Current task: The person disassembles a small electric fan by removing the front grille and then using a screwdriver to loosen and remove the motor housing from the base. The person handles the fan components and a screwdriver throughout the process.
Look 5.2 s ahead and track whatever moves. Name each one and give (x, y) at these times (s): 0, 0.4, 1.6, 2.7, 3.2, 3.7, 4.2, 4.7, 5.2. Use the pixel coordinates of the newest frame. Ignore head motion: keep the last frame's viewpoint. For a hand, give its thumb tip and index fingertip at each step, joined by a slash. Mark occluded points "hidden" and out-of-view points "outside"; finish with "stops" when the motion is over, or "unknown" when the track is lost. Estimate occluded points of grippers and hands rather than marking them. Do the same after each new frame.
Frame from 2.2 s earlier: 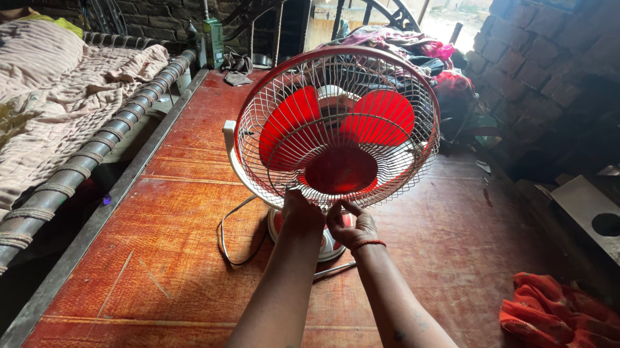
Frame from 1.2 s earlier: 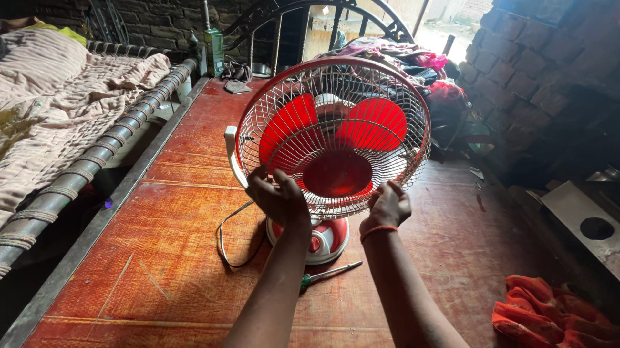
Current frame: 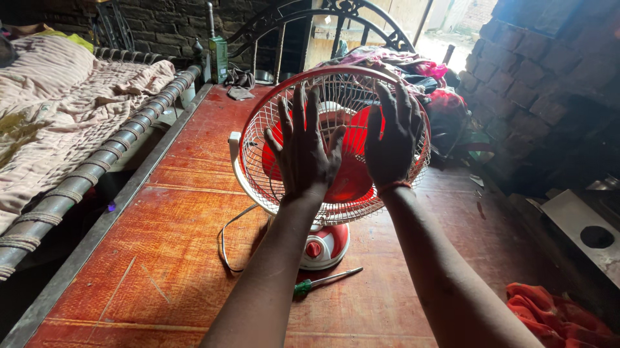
left hand: (343, 126)/(312, 86) (338, 112)/(311, 91) (357, 114)/(341, 79) (356, 159)/(340, 102) (349, 162)/(340, 105) (357, 150)/(340, 106) (349, 153)/(339, 106) (355, 137)/(338, 105) (351, 122)/(335, 76)
right hand: (374, 108)/(379, 85) (373, 114)/(384, 89) (363, 106)/(365, 77) (349, 130)/(377, 91) (348, 133)/(377, 91) (346, 136)/(378, 94) (345, 137)/(376, 95) (350, 139)/(377, 93) (355, 137)/(380, 94)

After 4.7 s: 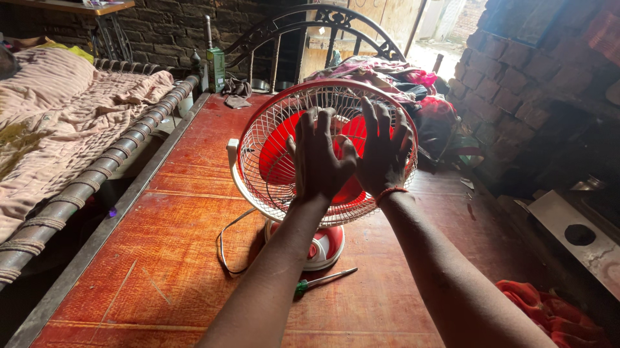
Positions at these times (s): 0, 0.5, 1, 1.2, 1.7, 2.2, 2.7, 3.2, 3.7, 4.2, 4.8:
left hand: (347, 142)/(330, 112) (343, 127)/(327, 85) (352, 141)/(331, 95) (348, 144)/(332, 95) (317, 162)/(329, 101) (322, 168)/(331, 123) (328, 172)/(332, 123) (340, 159)/(337, 117) (344, 142)/(336, 115) (321, 210)/(325, 179) (296, 301)/(288, 275)
right hand: (343, 144)/(366, 101) (347, 141)/(369, 101) (341, 139)/(369, 101) (343, 150)/(369, 116) (332, 197)/(343, 169) (319, 228)/(318, 210) (320, 254)/(320, 231) (319, 258)/(317, 237) (320, 261)/(318, 238) (321, 268)/(321, 241) (306, 290)/(302, 263)

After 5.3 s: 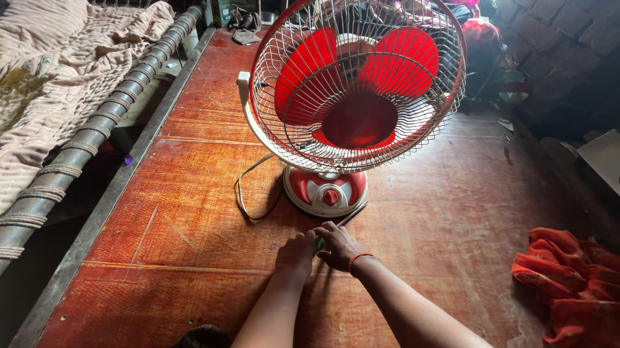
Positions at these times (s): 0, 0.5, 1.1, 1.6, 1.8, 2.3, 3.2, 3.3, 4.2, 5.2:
green-handled screwdriver: (332, 232) (331, 235) (325, 221) (329, 218) (328, 220) (328, 221) (362, 194) (365, 192) (384, 172) (389, 173)
left hand: (310, 252)/(308, 239) (317, 258)/(307, 248) (313, 211)/(313, 218) (295, 175)/(292, 178) (282, 155)/(278, 156) (343, 111)/(313, 78) (348, 133)/(353, 78) (343, 133)/(354, 78) (325, 128)/(356, 79) (313, 185)/(280, 159)
right hand: (321, 256)/(313, 232) (324, 260)/(315, 245) (326, 231)/(322, 220) (328, 221)/(325, 213) (327, 222)/(322, 212) (326, 223)/(322, 211) (352, 195)/(355, 193) (353, 190)/(360, 190) (373, 166)/(379, 168) (385, 163)/(388, 169)

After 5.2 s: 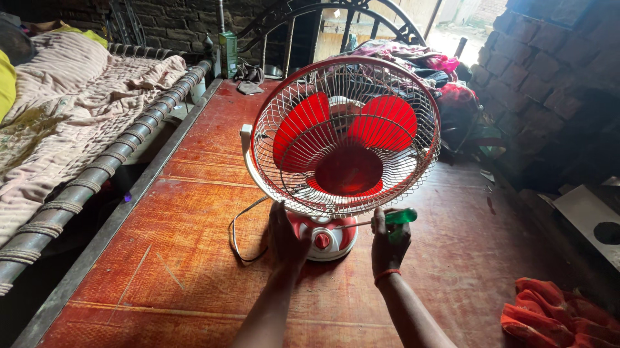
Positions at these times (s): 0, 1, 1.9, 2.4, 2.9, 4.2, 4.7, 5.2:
red and white table fan: (343, 154) (343, 153) (344, 152) (343, 152) (343, 152) (347, 150) (342, 157) (327, 162)
green-handled screwdriver: (380, 220) (396, 212) (369, 230) (376, 232) (383, 231) (408, 100) (401, 130) (381, 140)
left hand: (309, 227)/(279, 201) (341, 179)/(328, 135) (314, 191)/(333, 148) (313, 195)/(333, 149) (311, 197)/(328, 150) (352, 117)/(302, 77) (340, 135)/(292, 103) (294, 133)/(261, 118)
right hand: (378, 209)/(380, 214) (396, 195)/(396, 205) (360, 220)/(366, 224) (370, 223)/(376, 226) (379, 224)/(383, 223) (393, 87)/(411, 69) (397, 122)/(400, 109) (373, 129)/(383, 108)

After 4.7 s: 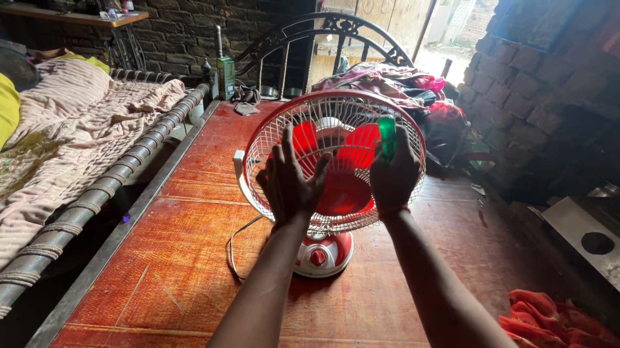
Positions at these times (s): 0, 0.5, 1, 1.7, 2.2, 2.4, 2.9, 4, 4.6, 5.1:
red and white table fan: (332, 176) (317, 182) (305, 185) (316, 186) (306, 182) (293, 182) (289, 187) (288, 185) (293, 187) (312, 192)
green-handled screwdriver: (387, 150) (367, 161) (334, 170) (401, 170) (410, 178) (400, 170) (398, 176) (385, 181) (379, 179) (392, 193)
left hand: (329, 156)/(282, 126) (284, 155)/(252, 142) (255, 165)/(222, 154) (282, 163)/(245, 146) (257, 167)/(223, 153) (230, 175)/(199, 164) (214, 167)/(183, 163) (212, 137)/(189, 140) (335, 107)/(257, 93) (368, 139)/(315, 90)
right hand: (383, 142)/(385, 130) (359, 150)/(367, 131) (334, 167)/(335, 134) (394, 149)/(405, 133) (401, 141)/(405, 132) (386, 141)/(381, 135) (384, 152)/(383, 146) (364, 153)/(366, 150) (350, 157)/(352, 155) (365, 183)/(360, 177)

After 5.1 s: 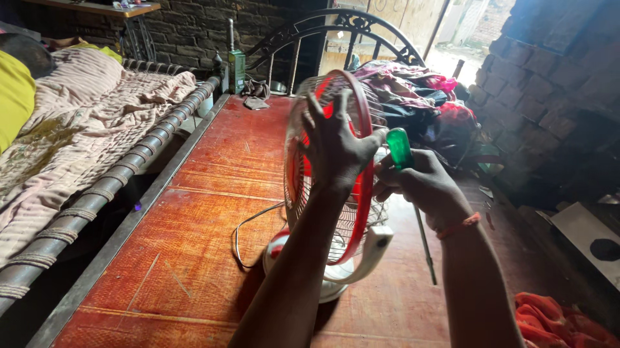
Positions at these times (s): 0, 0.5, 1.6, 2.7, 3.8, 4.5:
red and white table fan: (331, 184) (343, 185) (320, 175) (317, 172) stops
green-handled screwdriver: (410, 187) (418, 163) (355, 135) (429, 171) (422, 189) (432, 176)
left hand: (388, 133)/(338, 85) (381, 136)/(353, 88) (298, 139)/(315, 104) (340, 165)/(311, 87) (338, 162)/(314, 89) (335, 163)/(313, 91)
right hand: (383, 176)/(378, 171) (389, 145)/(389, 142) (338, 138)/(335, 109) (425, 133)/(428, 134) (479, 163)/(442, 173) (489, 153)/(454, 163)

